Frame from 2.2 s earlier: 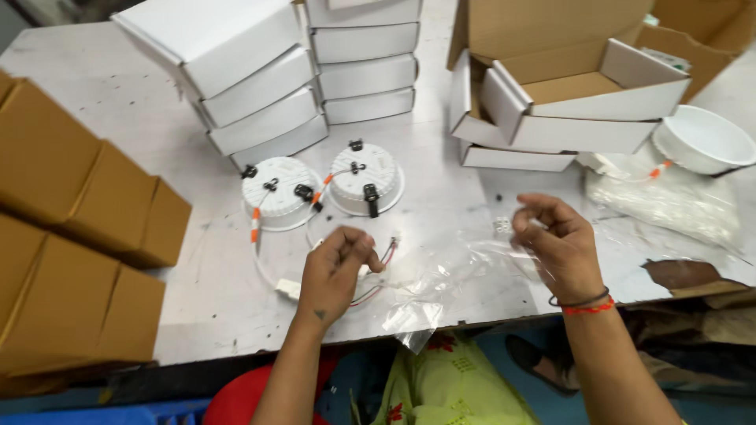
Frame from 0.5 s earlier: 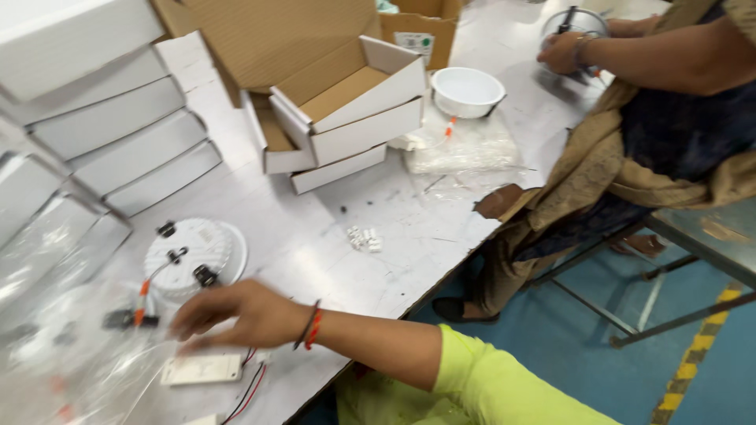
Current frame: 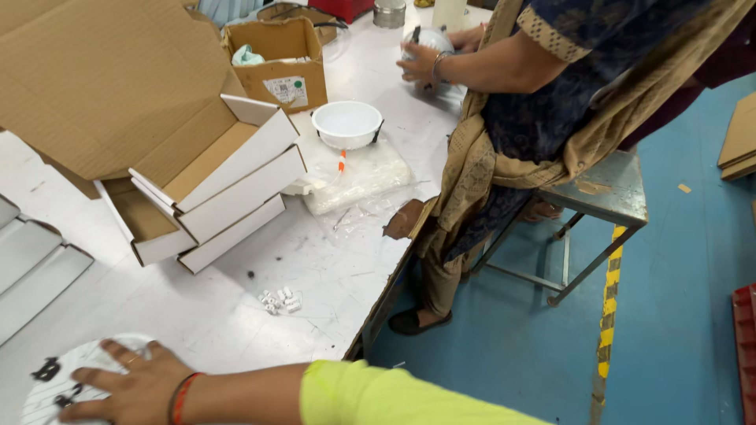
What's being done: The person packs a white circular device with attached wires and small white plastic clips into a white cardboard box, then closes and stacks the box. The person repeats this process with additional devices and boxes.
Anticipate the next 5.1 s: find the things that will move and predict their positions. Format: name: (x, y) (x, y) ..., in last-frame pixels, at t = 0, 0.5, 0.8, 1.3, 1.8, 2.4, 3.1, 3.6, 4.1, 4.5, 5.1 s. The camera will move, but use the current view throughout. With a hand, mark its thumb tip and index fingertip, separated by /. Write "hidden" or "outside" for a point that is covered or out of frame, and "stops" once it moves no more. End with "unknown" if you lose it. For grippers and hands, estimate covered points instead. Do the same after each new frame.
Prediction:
white round downlight with wired driver: (94, 384) (231, 385) (252, 360) (234, 372) (259, 371) (276, 354) (337, 308) (361, 289) (308, 366) (284, 369) (247, 368)
right hand: outside/(67, 417) (265, 407)/(222, 414) (268, 399)/(245, 362) outside/(238, 368) outside/(245, 410) (317, 387)/(308, 409) (354, 365)/(347, 354) (373, 332)/(365, 323) outside/(307, 414) (314, 422)/(280, 411) (267, 420)/(226, 410)

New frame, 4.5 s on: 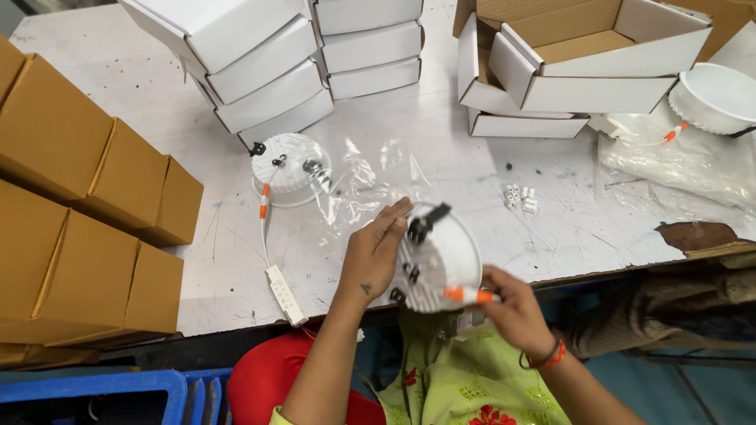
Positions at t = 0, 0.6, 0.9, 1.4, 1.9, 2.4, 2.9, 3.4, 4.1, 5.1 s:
clear plastic bag: (369, 189) (356, 135) (326, 152) (303, 236) (314, 233) (336, 197) (344, 197) (355, 199) (448, 243) (537, 275)
white round downlight with wired driver: (437, 260) (422, 234) (410, 265) (469, 255) (400, 266) (384, 260) (372, 235) (385, 234) (433, 229) (542, 287)
white cardboard box with hinged lid: (591, 50) (591, 50) (591, 50) (591, 50) (591, 50) (591, 50) (591, 50) hidden hidden outside
left hand: (402, 221)/(410, 206) (397, 213)/(404, 192) (392, 217)/(396, 193) (353, 216)/(354, 192) (365, 207)/(373, 194) (371, 225)/(375, 218) (412, 230)/(407, 231) (465, 251)/(451, 253) (362, 254)/(315, 231) (629, 8)/outside
right hand: (478, 307)/(463, 277) (459, 273)/(442, 242) (463, 276)/(438, 259) (527, 255)/(507, 239) (448, 280)/(436, 258) (441, 279)/(419, 250) (423, 246)/(409, 219) (440, 232)/(422, 224) (496, 237)/(470, 219) (631, 261)/(594, 245)

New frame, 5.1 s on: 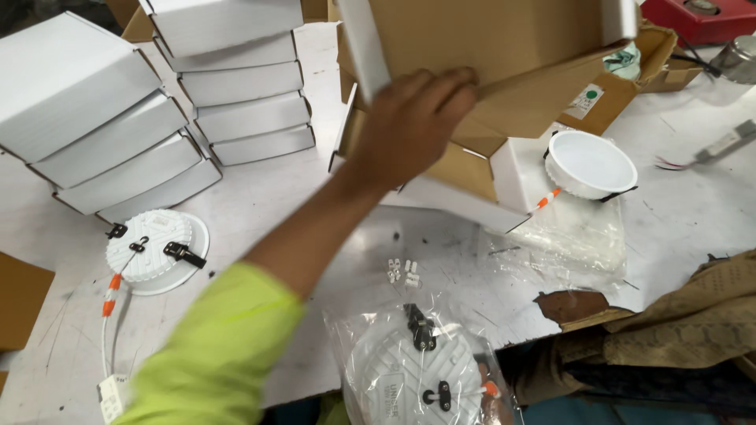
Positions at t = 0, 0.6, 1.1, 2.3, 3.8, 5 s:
clear plastic bag: (419, 366) (313, 344) (266, 288) (237, 339) stops
white round downlight with wired driver: (423, 380) (295, 349) (255, 307) (253, 347) (266, 326) (266, 326)
white cardboard box with hinged lid: (484, 41) (274, 318) (243, 347) (261, 346) (270, 331) (270, 326)
left hand: (450, 113)/(458, 96) (257, 413)/(266, 400) outside/(219, 416) outside/(230, 418) (232, 374)/(230, 370) (125, 240)/(73, 198)
right hand: (507, 343)/(481, 319) (379, 359)/(356, 313) (316, 304)/(314, 275) (308, 398)/(292, 369) (325, 315)/(329, 299) (356, 207)/(373, 197)

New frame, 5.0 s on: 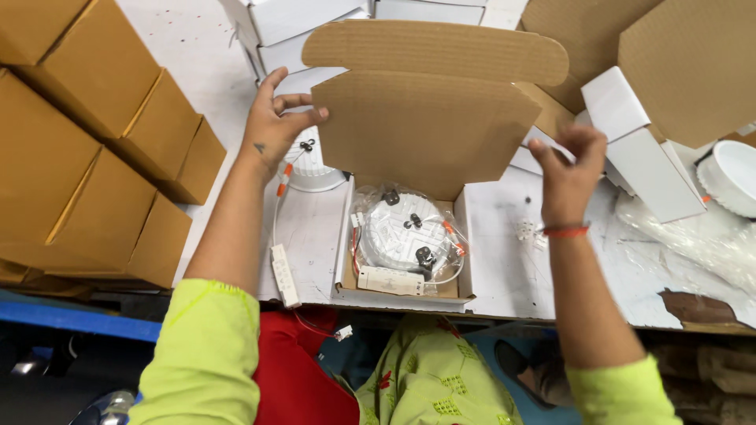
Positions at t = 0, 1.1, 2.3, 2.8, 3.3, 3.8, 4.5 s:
white cardboard box with hinged lid: (405, 234) (412, 264) (409, 203) (409, 199) (408, 200) (408, 205) (402, 196)
left hand: (322, 119)/(283, 76) (402, 287)/(379, 239) (331, 174)/(318, 200) (327, 181)/(322, 203) (381, 223)/(331, 156) (378, 225)/(338, 160) (362, 222)/(338, 179)
right hand: (525, 146)/(547, 139) (431, 294)/(433, 247) (482, 141)/(510, 185) (479, 156)/(511, 187) (487, 158)/(516, 188) (481, 181)/(495, 166) (461, 218)/(479, 184)

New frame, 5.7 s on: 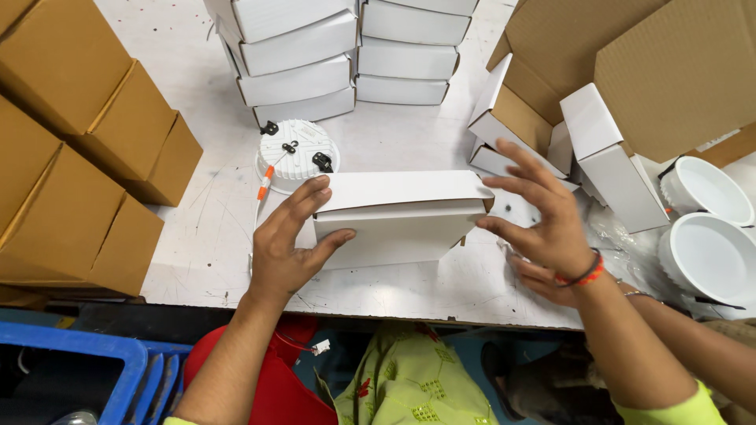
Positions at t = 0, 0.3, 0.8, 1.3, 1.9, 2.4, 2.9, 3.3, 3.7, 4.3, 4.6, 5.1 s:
white cardboard box with hinged lid: (399, 215) (397, 215) (401, 211) (401, 212) (397, 211) (393, 213) (384, 208) (392, 209) (388, 205) (381, 200) (384, 199) (391, 187)
left hand: (354, 235)/(329, 190) (352, 238)/(328, 193) (356, 238)/(329, 193) (357, 238)/(332, 192) (355, 238)/(328, 194) (456, 241)/(431, 227) (460, 256)/(451, 250) (459, 260)/(447, 256) (454, 262)/(448, 249) (461, 248)/(434, 219) (459, 268)/(434, 241) (436, 272)/(423, 238)
right hand: (478, 221)/(483, 184) (456, 228)/(469, 195) (497, 206)/(506, 199) (493, 208)/(505, 214) (457, 221)/(481, 184) (450, 246)/(485, 176) (426, 257)/(465, 215) (430, 263)/(473, 224) (438, 267)/(458, 243) (459, 275)/(468, 244) (459, 271)/(464, 250) (457, 285)/(449, 249)

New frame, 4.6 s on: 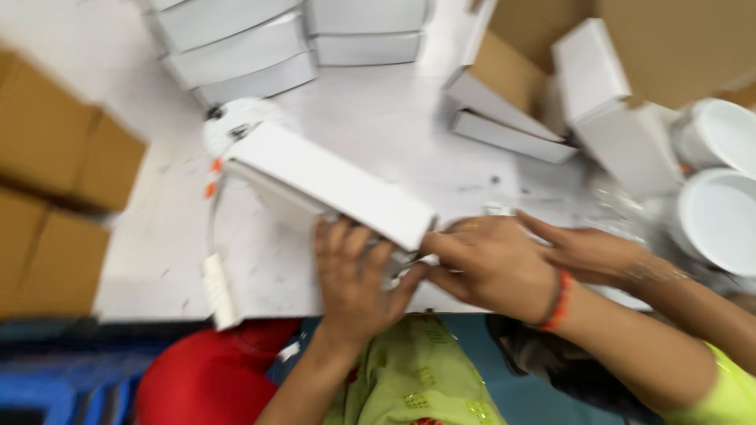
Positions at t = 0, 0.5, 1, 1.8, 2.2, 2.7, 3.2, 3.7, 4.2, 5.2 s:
white cardboard box with hinged lid: (328, 198) (333, 185) (320, 182) (328, 189) (321, 193) (327, 187) (318, 182) (326, 183) (319, 188) (326, 166)
left hand: (424, 267)/(392, 241) (399, 274)/(380, 237) (395, 261)/(376, 228) (382, 256)/(377, 238) (394, 265)/(379, 240) (402, 265)/(381, 244) (388, 250)/(362, 244) (401, 248)/(358, 236) (400, 253)/(355, 242) (383, 231)/(366, 231)
right hand: (422, 273)/(425, 250) (418, 292)/(407, 251) (421, 300)/(397, 245) (410, 265)/(408, 248) (396, 263)/(388, 239) (396, 262)/(389, 244) (410, 253)/(379, 245) (406, 269)/(390, 254) (408, 265)/(381, 253) (400, 247)/(389, 232)

